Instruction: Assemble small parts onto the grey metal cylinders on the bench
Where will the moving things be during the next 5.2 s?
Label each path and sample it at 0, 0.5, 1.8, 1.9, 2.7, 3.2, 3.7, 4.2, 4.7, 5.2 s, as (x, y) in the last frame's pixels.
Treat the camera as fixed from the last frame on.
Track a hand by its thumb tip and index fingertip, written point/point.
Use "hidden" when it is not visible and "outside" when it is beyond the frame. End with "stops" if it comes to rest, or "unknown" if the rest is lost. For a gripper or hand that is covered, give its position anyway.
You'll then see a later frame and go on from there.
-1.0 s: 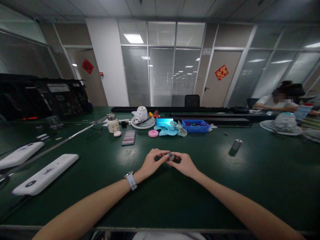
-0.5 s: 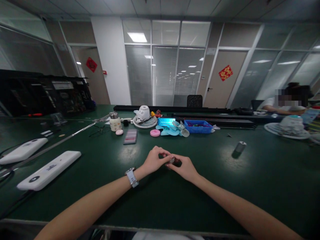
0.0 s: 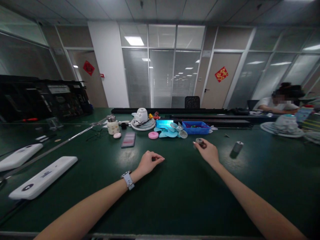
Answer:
grey metal cylinder: (199, 143) (209, 146) (209, 146) (209, 146) (209, 146) (209, 146) (195, 146) (169, 164) (173, 160) (211, 145)
left hand: (163, 160)/(163, 160) (160, 154)/(160, 154) (160, 156)/(159, 156) (160, 156)/(159, 156) (160, 156)/(159, 156) (160, 157)/(160, 156) (164, 158)/(163, 154) (168, 160)/(169, 160) (164, 154)/(164, 155) (159, 154)/(160, 152)
right hand: (194, 144)/(196, 141) (190, 147)/(193, 138) (212, 141)/(210, 139) (212, 141)/(209, 139) (211, 141)/(209, 139) (211, 141)/(209, 139) (191, 147)/(192, 144) (165, 170)/(163, 163) (169, 162)/(169, 156) (208, 145)/(211, 144)

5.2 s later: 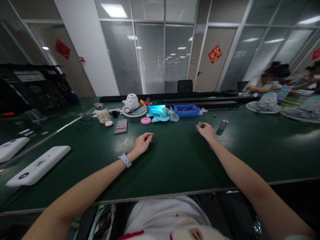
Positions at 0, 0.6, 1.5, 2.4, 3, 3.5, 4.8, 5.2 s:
grey metal cylinder: (201, 125) (200, 126) (200, 126) (200, 126) (169, 137) (161, 142) (201, 126) (201, 126)
left hand: (152, 136)/(153, 135) (147, 139)/(152, 141) (149, 140)/(152, 143) (149, 140)/(153, 144) (159, 140)/(161, 135) (161, 137)/(162, 138) (150, 137)/(152, 135) (151, 137)/(152, 136)
right hand: (198, 125)/(200, 125) (156, 150)/(152, 147) (204, 122)/(199, 120) (200, 122)/(198, 119) (167, 139)/(167, 129) (159, 147)/(158, 133) (157, 150)/(151, 145) (184, 126)/(181, 124)

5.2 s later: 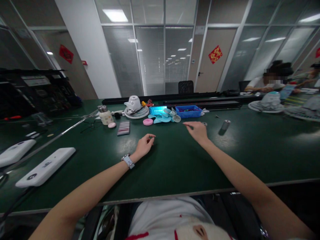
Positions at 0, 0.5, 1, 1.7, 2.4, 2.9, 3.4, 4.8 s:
grey metal cylinder: (205, 125) (205, 125) (205, 125) (203, 127) (165, 144) (165, 144) (166, 144) (203, 127)
left hand: (154, 138)/(155, 137) (154, 138)/(154, 137) (154, 138)/(154, 137) (154, 139)/(155, 138) (163, 140)/(164, 139) (165, 140)/(166, 140) (159, 140)/(160, 141) (152, 140)/(156, 141)
right hand: (186, 126)/(182, 124) (206, 122)/(204, 119) (205, 121)/(203, 119) (200, 125)/(204, 124) (162, 148)/(161, 142) (161, 148)/(161, 142) (163, 146)/(163, 143) (164, 147)/(161, 146)

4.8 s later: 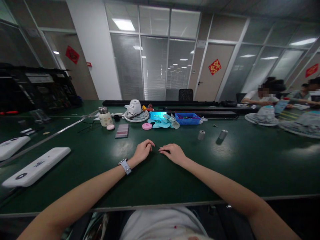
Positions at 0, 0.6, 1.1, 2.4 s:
right hand: (161, 153)/(158, 152) (205, 132)/(201, 129) (205, 132)/(201, 129) (198, 135)/(202, 129)

